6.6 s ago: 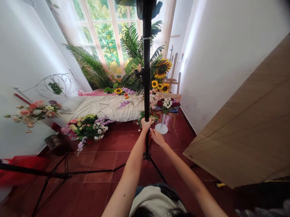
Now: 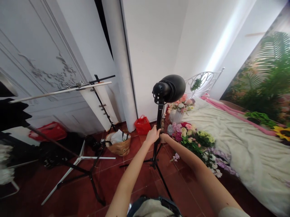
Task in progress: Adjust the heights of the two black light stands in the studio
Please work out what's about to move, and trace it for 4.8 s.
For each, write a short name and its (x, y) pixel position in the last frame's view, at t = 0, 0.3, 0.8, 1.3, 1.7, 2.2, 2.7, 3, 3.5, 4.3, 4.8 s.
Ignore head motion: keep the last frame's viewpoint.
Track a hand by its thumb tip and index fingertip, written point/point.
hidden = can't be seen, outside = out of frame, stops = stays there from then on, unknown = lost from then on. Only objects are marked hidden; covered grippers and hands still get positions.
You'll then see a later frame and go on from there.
black light stand with round reflector lamp: (159, 121) (159, 120) (159, 120) (159, 120) (159, 120) (159, 120) (159, 119) (161, 111) (162, 97) stops
left hand: (161, 130)/(158, 127) (161, 129)/(158, 127) (161, 129)/(158, 127) (160, 130)/(158, 127) (160, 130)/(158, 127) (160, 129)/(158, 127) (149, 129)/(151, 128) (157, 138)/(156, 133) (162, 132)/(160, 135) stops

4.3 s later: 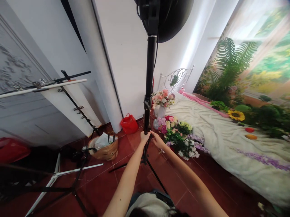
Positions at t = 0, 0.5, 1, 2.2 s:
right hand: (153, 139)/(150, 133) (151, 136)/(150, 135) (149, 134)/(149, 134) (151, 137)/(150, 136)

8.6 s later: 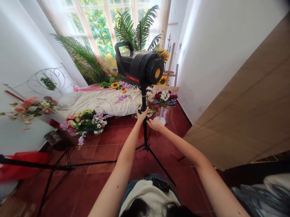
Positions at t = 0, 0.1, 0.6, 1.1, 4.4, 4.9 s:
black light stand with round reflector lamp: (29, 165) (29, 165) (29, 165) (29, 165) (29, 165) outside

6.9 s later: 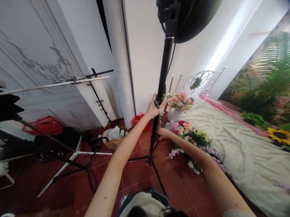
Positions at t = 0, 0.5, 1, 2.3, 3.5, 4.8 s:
black light stand with round reflector lamp: (160, 96) (159, 96) (159, 96) (159, 97) (156, 119) (157, 119)
left hand: (167, 101)/(161, 98) (167, 101)/(162, 98) (167, 102)/(162, 98) (167, 101)/(162, 98) (160, 129)/(157, 128) (158, 131)/(156, 129)
right hand: (160, 139)/(159, 136) (160, 137)/(159, 135) (160, 137)/(160, 137) (161, 138)/(159, 136) (163, 145)/(162, 140) (160, 138)/(159, 134)

